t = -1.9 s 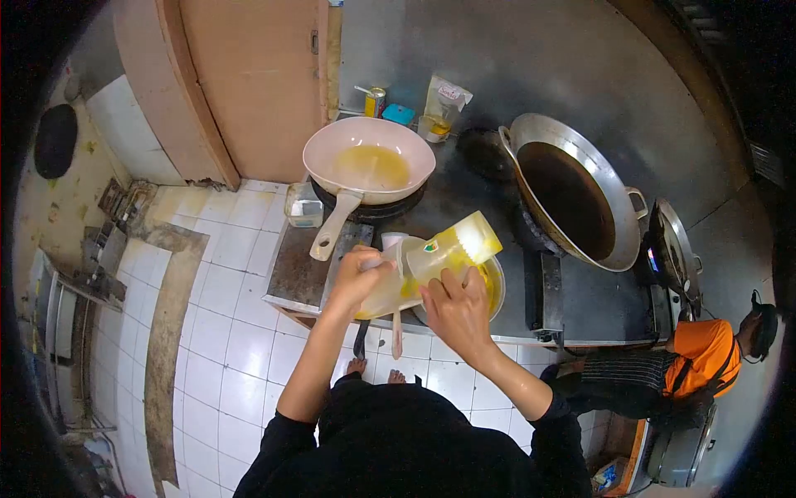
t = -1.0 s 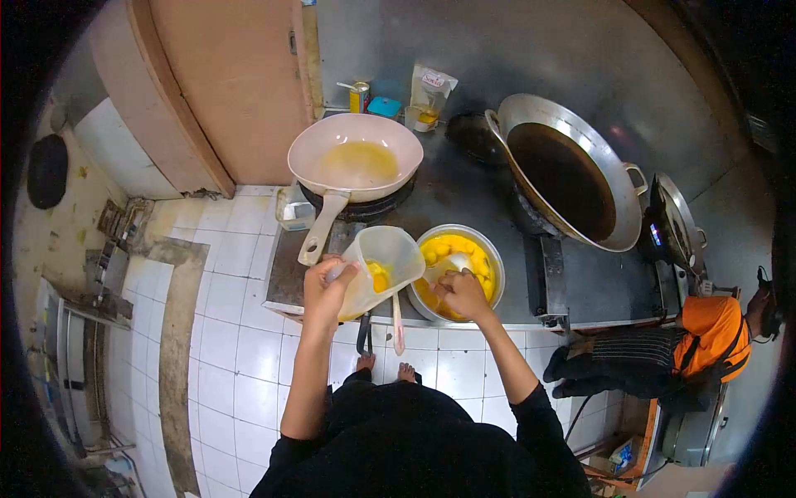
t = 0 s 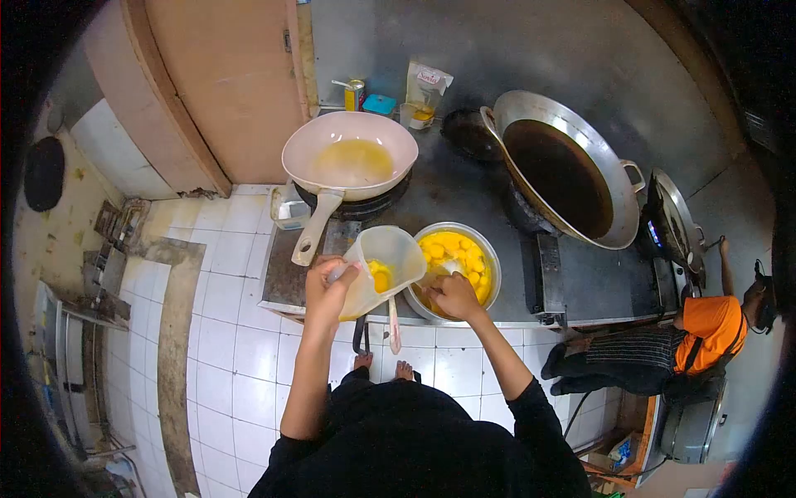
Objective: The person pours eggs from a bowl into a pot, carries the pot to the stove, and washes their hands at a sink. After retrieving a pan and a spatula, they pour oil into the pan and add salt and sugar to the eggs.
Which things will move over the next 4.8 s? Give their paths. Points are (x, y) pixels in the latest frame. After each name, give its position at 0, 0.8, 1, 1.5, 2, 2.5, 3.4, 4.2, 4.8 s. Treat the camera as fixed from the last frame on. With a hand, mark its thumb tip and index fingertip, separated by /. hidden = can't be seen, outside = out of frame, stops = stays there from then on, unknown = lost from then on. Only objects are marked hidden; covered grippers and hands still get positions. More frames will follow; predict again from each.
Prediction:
large translucent plastic pitcher: (377, 270) (384, 269) (387, 267) (394, 267) (395, 273) (382, 277) (370, 271) (363, 274) (368, 270)
small plastic measuring cup: (439, 278) (469, 265) (489, 246) (478, 256) (454, 252) (443, 231) (459, 268) (443, 275) (459, 259)
left hand: (358, 264)/(353, 269) (365, 262)/(358, 265) (368, 261)/(362, 263) (377, 260)/(369, 262) (387, 264)/(379, 262) (377, 263)/(371, 268) (343, 274)/(337, 284) (336, 279)/(331, 288) (341, 273)/(333, 282)
right hand: (426, 288)/(431, 287) (497, 253)/(502, 267) (523, 239)/(526, 258) (512, 246)/(514, 264) (447, 244)/(462, 254) (413, 278)/(426, 276) (479, 264)/(483, 279) (434, 292)/(444, 294) (487, 252)/(487, 267)

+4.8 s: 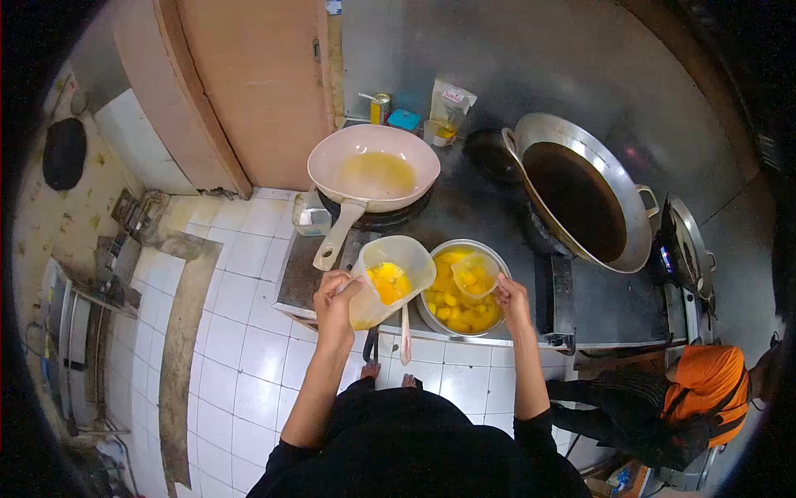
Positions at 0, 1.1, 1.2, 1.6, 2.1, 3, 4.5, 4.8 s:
large translucent plastic pitcher: (387, 279) (402, 286) (401, 287) (401, 285) (405, 289) (395, 296) (347, 309) (331, 321)
small plastic measuring cup: (474, 275) (469, 264) (470, 262) (469, 268) (471, 254) (462, 260) (475, 304) (479, 304)
left hand: (360, 280)/(352, 288) (393, 275)/(386, 278) (393, 276)/(386, 279) (381, 277)/(373, 284) (389, 282)/(383, 286) (368, 296)/(364, 302) (306, 327)/(306, 331) (291, 348)/(292, 348)
right hand: (501, 270)/(501, 285) (469, 258)/(481, 267) (470, 256)/(482, 266) (498, 253)/(498, 277) (448, 271)/(466, 279) (470, 270)/(482, 285) (471, 326)/(477, 326) (473, 329)/(480, 325)

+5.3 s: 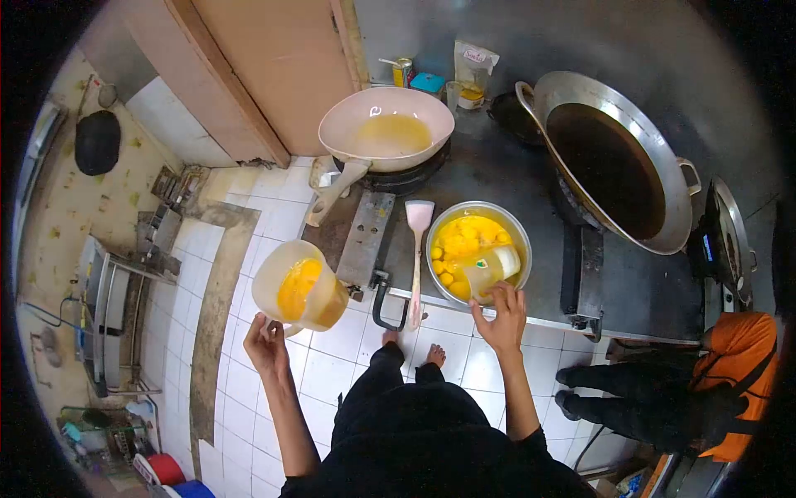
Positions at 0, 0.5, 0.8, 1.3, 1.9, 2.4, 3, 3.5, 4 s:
large translucent plastic pitcher: (300, 288) (275, 261) (285, 235) (309, 223) stops
small plastic measuring cup: (489, 269) (484, 266) (480, 239) (492, 265) (486, 264) (489, 270) (505, 247) (514, 266) (516, 270)
left hand: (260, 313)/(261, 313) (241, 279)/(240, 278) (253, 246)/(251, 248) (278, 231)/(276, 233) (277, 229)/(277, 234) stops
right hand: (477, 300)/(491, 291) (472, 291)/(479, 282) (465, 282)/(465, 274) (475, 311)/(473, 303) (479, 313)/(479, 309) (486, 319)/(486, 314) (540, 258)/(533, 274) (548, 281)/(541, 297) (551, 290)/(543, 305)

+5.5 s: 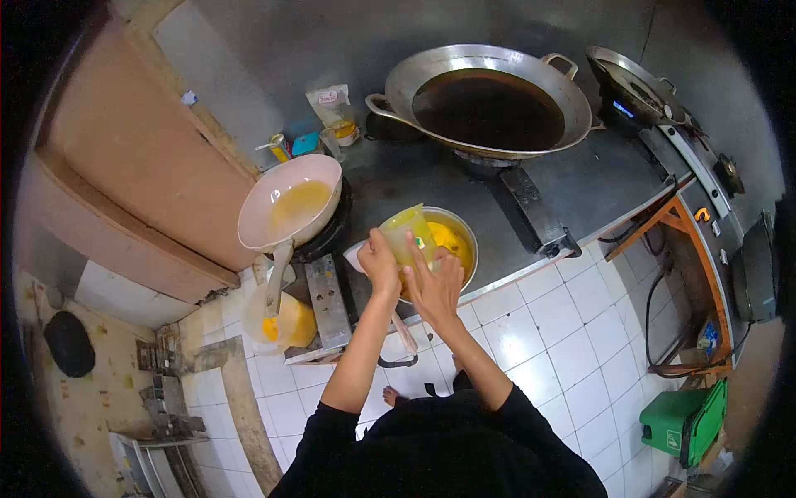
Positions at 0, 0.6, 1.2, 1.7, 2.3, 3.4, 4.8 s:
small plastic measuring cup: (409, 237) (409, 235) (405, 229) (400, 230) (394, 233) (391, 243) (377, 240)
left hand: (377, 225)/(393, 236) (385, 228)/(389, 248) (376, 215)/(384, 220) (368, 212)/(375, 219) (357, 215)/(364, 224) (354, 217)/(366, 215) (346, 219)/(356, 219)
right hand: (411, 267)/(416, 235) (426, 231)/(431, 215) (426, 277)/(447, 256) (462, 318)/(467, 285) (404, 269)/(406, 236) (461, 313)/(472, 282) (436, 282)/(452, 254)

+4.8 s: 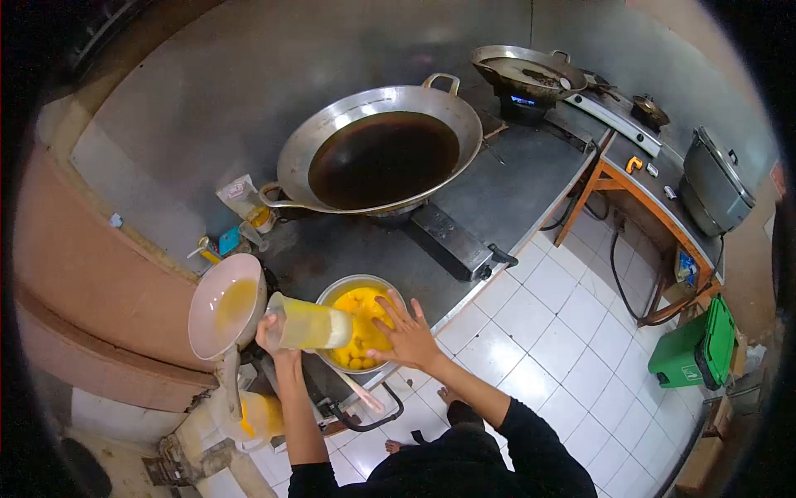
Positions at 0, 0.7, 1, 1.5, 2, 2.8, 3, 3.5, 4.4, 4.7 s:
small plastic measuring cup: (307, 325) (388, 270) (455, 283) (441, 272) (431, 291) stops
black gas valve handle: hidden hidden hidden (359, 418) (359, 418) (353, 415) (355, 414) (369, 408) (371, 415) (378, 421)
left hand: (271, 317)/(279, 314) (358, 291)/(370, 296) (442, 295)/(443, 307) (443, 327)/(419, 307) (222, 382)/(237, 376) (243, 376)/(256, 377) (242, 377)/(256, 379) (252, 389)/(277, 387) (243, 399)/(215, 370) (239, 391)/(217, 368)
right hand: (369, 351)/(378, 318) (456, 352)/(461, 332) (496, 316)/(494, 315) (361, 320)/(362, 320) (338, 420)/(349, 431) (324, 427)/(324, 431) (324, 427)/(324, 430) (335, 420)/(331, 422) (320, 430)/(323, 432) (335, 424)/(332, 431)

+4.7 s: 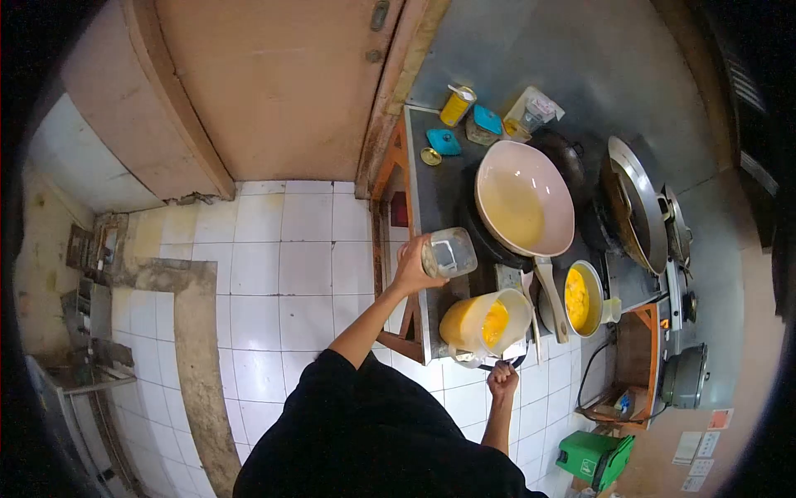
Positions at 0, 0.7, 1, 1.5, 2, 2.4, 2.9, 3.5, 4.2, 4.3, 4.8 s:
clear square seasoning container: (449, 254) (354, 300) (336, 319) (324, 318) (328, 327) (317, 331) (286, 329) (295, 326) (303, 334) stops
black gas valve handle: (500, 366) (514, 364) (516, 367) hidden hidden hidden hidden hidden hidden hidden hidden
left hand: (444, 277)/(429, 231) (354, 327)/(332, 277) (334, 346)/(314, 299) (326, 346)/(304, 300) (331, 352)/(308, 308) (322, 356)/(298, 314) (295, 352)/(268, 314) (304, 349)/(277, 306) (310, 356)/(287, 312) (308, 357)/(285, 314) (305, 360)/(283, 316)
right hand: (509, 359)/(508, 364) (499, 360)/(502, 361) (508, 357)/(504, 360) (510, 362)/(507, 362) (503, 368)/(509, 355) (521, 356)/(516, 351) (525, 343)/(520, 338) (524, 346)/(518, 341) stops

